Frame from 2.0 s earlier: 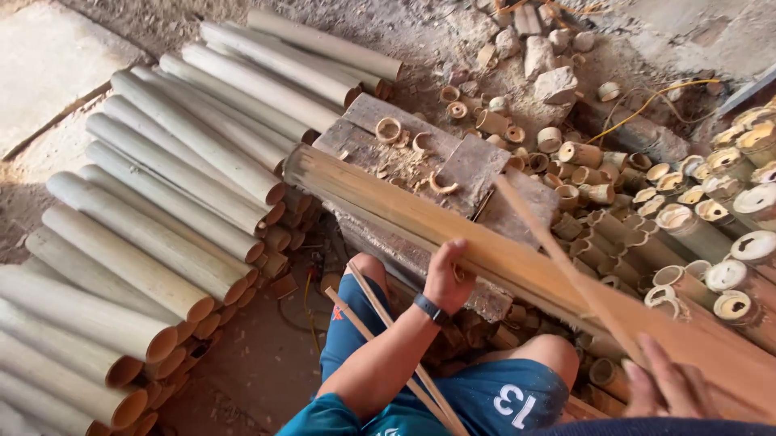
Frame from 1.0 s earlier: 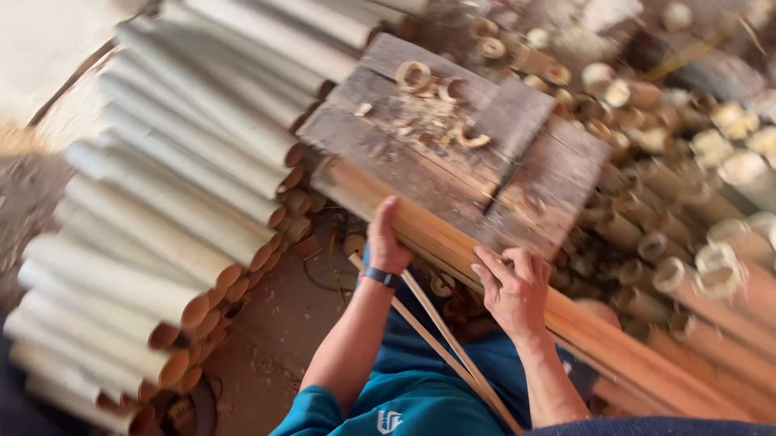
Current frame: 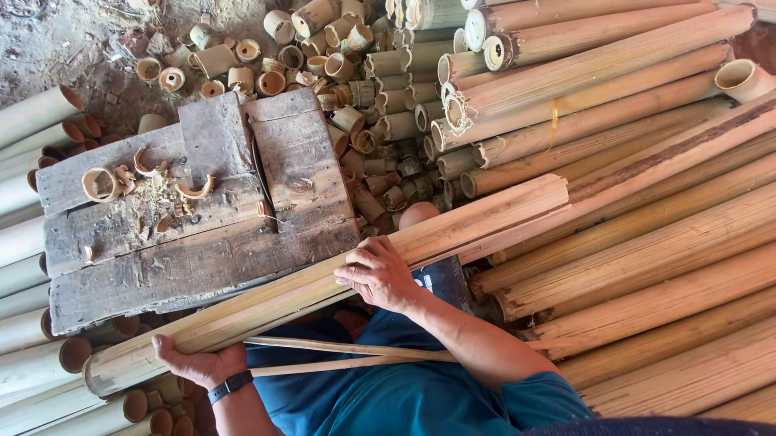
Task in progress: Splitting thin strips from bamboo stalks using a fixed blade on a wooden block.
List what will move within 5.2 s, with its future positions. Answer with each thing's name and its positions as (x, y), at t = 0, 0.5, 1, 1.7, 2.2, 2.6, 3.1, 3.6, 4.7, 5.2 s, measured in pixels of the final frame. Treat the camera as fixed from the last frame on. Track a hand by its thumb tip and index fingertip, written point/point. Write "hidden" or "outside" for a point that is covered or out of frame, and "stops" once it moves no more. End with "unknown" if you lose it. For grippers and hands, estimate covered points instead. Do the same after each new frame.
split bamboo tube: (330, 285) (413, 217) (433, 167) (428, 148) (430, 143) (420, 140) (428, 141) (421, 138) (426, 130) (443, 152)
thin bamboo measuring stick: (352, 269) (404, 203) (415, 157) hidden hidden (417, 124) (421, 123) (416, 121) (415, 113) (420, 143)
left hand: (160, 337)/(174, 317) (245, 239)/(254, 230) (345, 213)/(328, 190) (344, 198)/(319, 159) (340, 194)/(314, 153) (343, 194)/(319, 155) (336, 182)/(318, 151) (340, 186)/(309, 150) (335, 189)/(312, 149) (340, 203)/(319, 167)
right hand: (340, 280)/(336, 273) (389, 228)/(368, 196) (428, 190)/(408, 148) (430, 177)/(414, 133) (435, 166)/(440, 124) (431, 171)/(436, 113) (438, 161)/(440, 113) (446, 163)/(441, 109) (440, 157)/(435, 112) (441, 175)/(443, 145)

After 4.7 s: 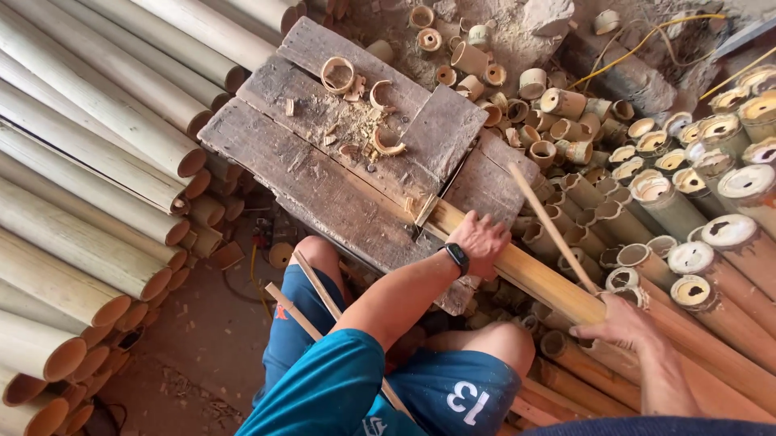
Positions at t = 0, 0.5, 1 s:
split bamboo tube: (600, 315) (599, 348) (576, 409)
thin bamboo measuring stick: (588, 281) (569, 305) (554, 356)
left hand: (491, 279)/(504, 233) (486, 296)/(497, 252) (461, 358)/(465, 311)
right hand: (576, 334)/(600, 295) (564, 349)/(580, 323) (561, 399)/(570, 369)

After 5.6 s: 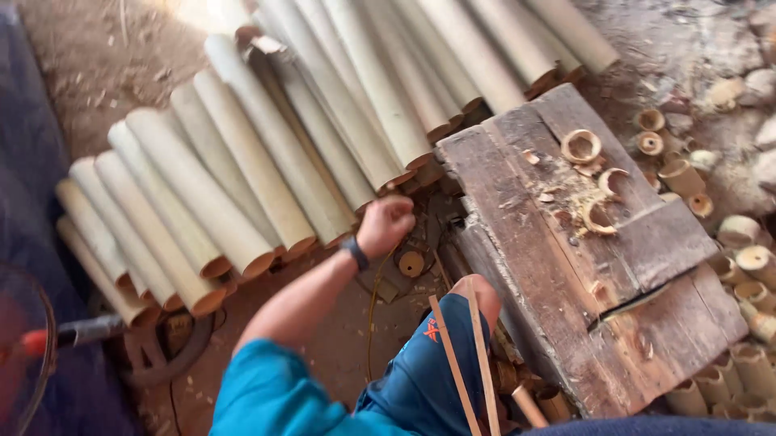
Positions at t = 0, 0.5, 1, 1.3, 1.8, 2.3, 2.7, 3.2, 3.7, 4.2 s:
thin bamboo strip: (455, 369) outside (363, 394) stops
thin bamboo strip: (483, 357) outside (364, 392) stops
left hand: (409, 216)/(410, 202) outside/(519, 415) outside outside outside/(634, 423) (546, 358)/(565, 347) (544, 346)/(554, 344) (586, 333)/(591, 325) (624, 382)/(681, 371) (628, 364)/(680, 337)
right hand: (676, 409)/(690, 403) outside outside outside outside outside outside outside outside outside

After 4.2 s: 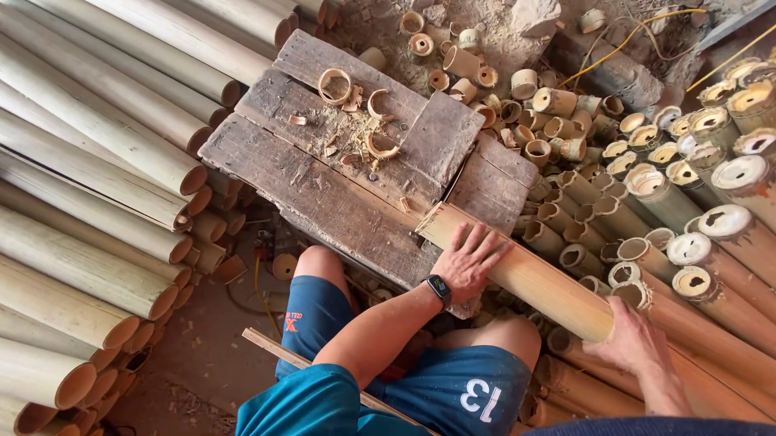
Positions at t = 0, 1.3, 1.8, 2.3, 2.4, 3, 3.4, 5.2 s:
tan bamboo tube with a lengthwise crack: (600, 321) (591, 316) (591, 309) (591, 311) (592, 310) (597, 311) (572, 361) hidden
left hand: (487, 282)/(512, 240) (492, 294)/(513, 250) (492, 284)/(505, 239) (493, 278)/(505, 227) (492, 281)/(508, 236) (503, 280)/(504, 222) (459, 270)/(430, 241) (550, 382)/(558, 302)
right hand: (584, 350)/(609, 299) (584, 344)/(603, 302) (579, 342)/(612, 297) (580, 337)/(603, 300) (578, 338)/(604, 300) (580, 329)/(600, 297) (558, 388)/(583, 342) unknown

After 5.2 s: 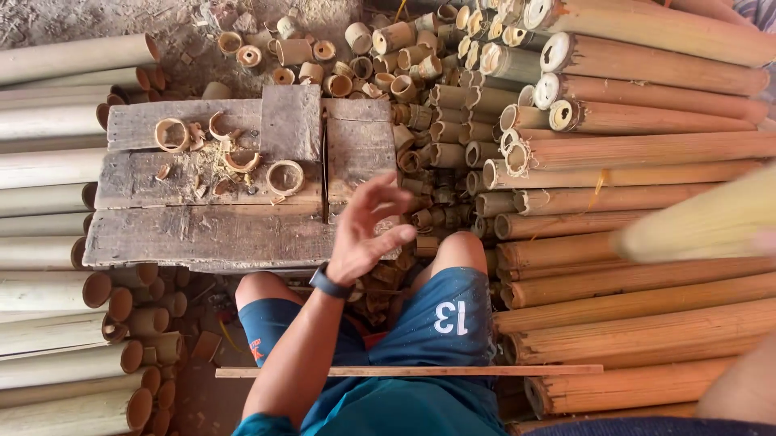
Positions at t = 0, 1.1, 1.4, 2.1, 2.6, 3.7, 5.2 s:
tan bamboo tube with a lengthwise crack: hidden (492, 228) (493, 208) (491, 191) (490, 185) (490, 181) (486, 219)
left hand: (406, 234)/(390, 175) (367, 218)/(372, 228) (396, 228)/(382, 186) (384, 211)/(382, 170) (397, 206)/(374, 159) (396, 204)/(375, 164) (362, 234)/(323, 193)

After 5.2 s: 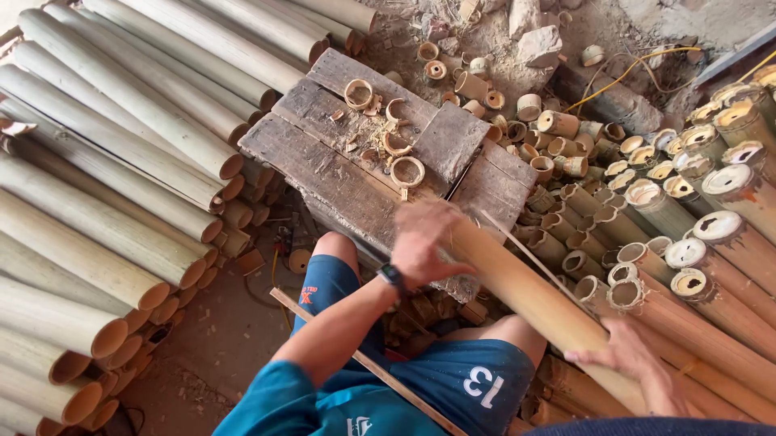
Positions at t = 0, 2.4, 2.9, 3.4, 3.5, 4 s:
tan bamboo tube with a lengthwise crack: (570, 329) (1, 210) outside outside hidden hidden
thin bamboo measuring stick: (570, 297) hidden hidden hidden (579, 364) outside
thin bamboo strip: (370, 363) (370, 363) (370, 363) (370, 363) (370, 363) (413, 396)
left hand: (468, 270)/(460, 216) (50, 265)/(68, 271) (140, 154)/(135, 145) (337, 263)/(340, 243) (366, 274)/(370, 253) (378, 375)/(393, 361)

